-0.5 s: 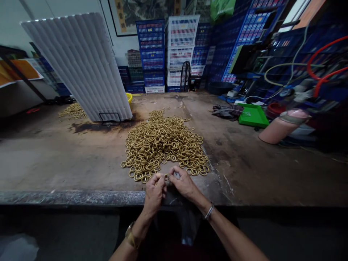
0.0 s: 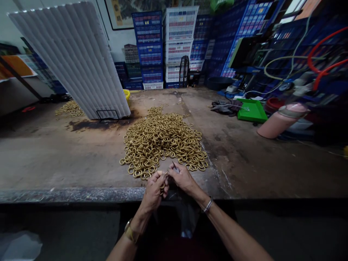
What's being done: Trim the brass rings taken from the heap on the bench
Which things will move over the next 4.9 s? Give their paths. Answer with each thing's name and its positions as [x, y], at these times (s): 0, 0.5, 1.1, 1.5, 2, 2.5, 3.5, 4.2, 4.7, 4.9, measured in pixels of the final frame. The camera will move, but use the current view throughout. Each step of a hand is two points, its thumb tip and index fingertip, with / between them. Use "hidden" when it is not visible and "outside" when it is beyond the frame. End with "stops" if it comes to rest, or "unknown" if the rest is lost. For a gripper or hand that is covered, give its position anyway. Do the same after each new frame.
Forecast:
small dark snips: [176, 168] [173, 176] [173, 169] [170, 154] [168, 158] [173, 169] [172, 176] [180, 167] [176, 169] [178, 171]
brass ring: hidden hidden hidden hidden hidden hidden [178, 168] [173, 170] [170, 172] [169, 173]
left hand: [166, 174]/[166, 179] [165, 175]/[165, 180] [164, 178]/[164, 184] [158, 175]/[160, 177] [158, 171]/[159, 176] [162, 172]/[164, 178] [162, 174]/[163, 179] [159, 174]/[160, 181] [160, 176]/[160, 179] [162, 173]/[161, 176]
right hand: [169, 170]/[170, 173] [171, 177]/[170, 181] [177, 175]/[172, 172] [175, 156]/[174, 153] [172, 161]/[168, 158] [165, 170]/[165, 174] [170, 177]/[168, 180] [180, 169]/[180, 166] [177, 171]/[177, 169] [172, 172]/[173, 175]

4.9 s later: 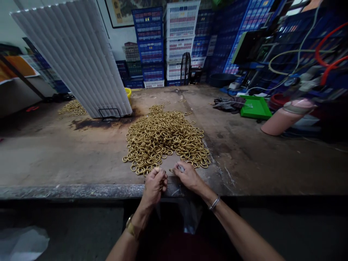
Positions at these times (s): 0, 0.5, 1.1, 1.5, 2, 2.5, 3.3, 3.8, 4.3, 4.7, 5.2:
small dark snips: [181, 168] [178, 166] [180, 167] [173, 174] [175, 171] [188, 162] [175, 172] [178, 170] [174, 177] [177, 170] [178, 171]
handful of brass rings: [163, 185] hidden hidden hidden [167, 189] [163, 186] [164, 188] [164, 189] [166, 190] [168, 199] [165, 222]
brass ring: hidden hidden hidden hidden hidden hidden [168, 174] [168, 175] [170, 176] [174, 183] hidden
left hand: [165, 170]/[164, 173] [167, 172]/[168, 175] [167, 172]/[168, 178] [166, 172]/[168, 178] [168, 174]/[168, 181] [165, 173]/[165, 177] [166, 172]/[167, 175] [167, 174]/[169, 178] [168, 175]/[168, 181] [171, 185]/[172, 191] [169, 209]/[171, 211]
right hand: [174, 169]/[175, 172] [170, 168]/[172, 171] [172, 170]/[170, 171] [174, 177]/[171, 179] [178, 175]/[173, 172] [189, 165]/[191, 162] [170, 173]/[170, 172] [170, 170]/[171, 174] [176, 180]/[172, 182] [180, 174]/[176, 172] [180, 173]/[179, 170]

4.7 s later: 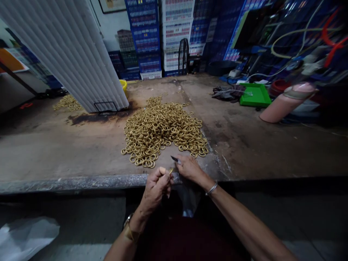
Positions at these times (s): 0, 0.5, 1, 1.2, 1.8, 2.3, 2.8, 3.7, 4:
small dark snips: [176, 159] [177, 160] [174, 161] [164, 153] [149, 129] [163, 138] [206, 153] [179, 139] [183, 140]
handful of brass rings: [166, 186] [165, 207] hidden hidden hidden hidden hidden hidden hidden
left hand: [169, 173]/[170, 178] [169, 196]/[170, 197] [178, 199]/[177, 204] [163, 194]/[166, 200] [148, 148]/[139, 141] [160, 145]/[152, 138] [138, 149]/[132, 146] [160, 153]/[159, 151] [163, 143]/[163, 139]
right hand: [178, 163]/[175, 161] [179, 162]/[178, 159] [177, 163]/[173, 160] [166, 154]/[162, 147] [149, 131]/[148, 125] [164, 138]/[159, 132] [201, 152]/[201, 145] [178, 139]/[176, 140] [177, 139]/[176, 143]

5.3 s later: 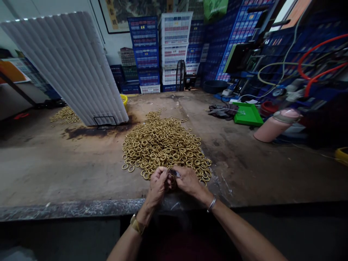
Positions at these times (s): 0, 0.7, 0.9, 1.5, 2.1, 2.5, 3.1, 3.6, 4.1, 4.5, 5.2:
small dark snips: [175, 173] [181, 163] [177, 167] [177, 171] [179, 167] [179, 168] [178, 169] [171, 179] [178, 172] stops
left hand: [167, 170]/[167, 173] [166, 171]/[167, 175] [163, 169]/[165, 174] [167, 174]/[165, 178] [167, 174]/[168, 175] [165, 173]/[165, 175] [165, 175]/[163, 176] [164, 175]/[161, 176] [164, 174]/[163, 174] [165, 177]/[167, 176] [169, 178]/[170, 180]
right hand: [177, 175]/[173, 175] [180, 165]/[177, 166] [169, 168]/[169, 177] [169, 171]/[168, 172] [170, 169]/[172, 172] [170, 170]/[171, 172] [172, 172]/[169, 173] [173, 181]/[170, 182] [171, 170]/[169, 172] [167, 173]/[170, 177] [173, 173]/[173, 177]

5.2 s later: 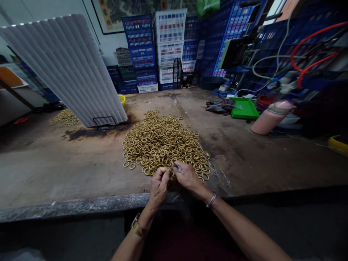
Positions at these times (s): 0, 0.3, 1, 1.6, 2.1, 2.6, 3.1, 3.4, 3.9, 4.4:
small dark snips: [178, 167] [173, 173] [178, 165] [176, 168] [174, 172] [177, 167] [178, 167] [176, 167] [175, 172] [172, 163]
right hand: [173, 167]/[173, 171] [177, 175]/[174, 176] [178, 167]/[176, 169] [170, 171]/[170, 173] [169, 174]/[168, 175] [169, 168]/[169, 171] [169, 168]/[169, 171] [168, 168]/[170, 172] [173, 172]/[172, 176] [175, 165]/[173, 164]

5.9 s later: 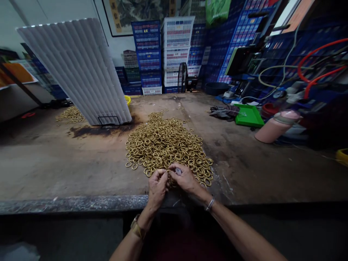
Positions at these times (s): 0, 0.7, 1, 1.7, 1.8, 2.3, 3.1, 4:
small dark snips: [178, 171] [180, 172] [180, 171] [172, 178] [176, 170] [169, 165] [181, 172] [179, 175]
handful of brass rings: [168, 184] [167, 189] [166, 189] [166, 189] [166, 192] [159, 188] [166, 187] [167, 191]
left hand: [168, 172]/[168, 174] [169, 176]/[170, 178] [169, 176]/[169, 180] [167, 175]/[168, 180] [167, 177]/[168, 181] [160, 176]/[162, 177] [168, 175]/[168, 180] [168, 175]/[169, 180]
right hand: [171, 173]/[169, 172] [171, 174]/[173, 176] [172, 174]/[172, 176] [177, 178]/[174, 179] [180, 174]/[177, 174] [170, 167]/[172, 168] [172, 172]/[172, 173] [174, 174]/[174, 179]

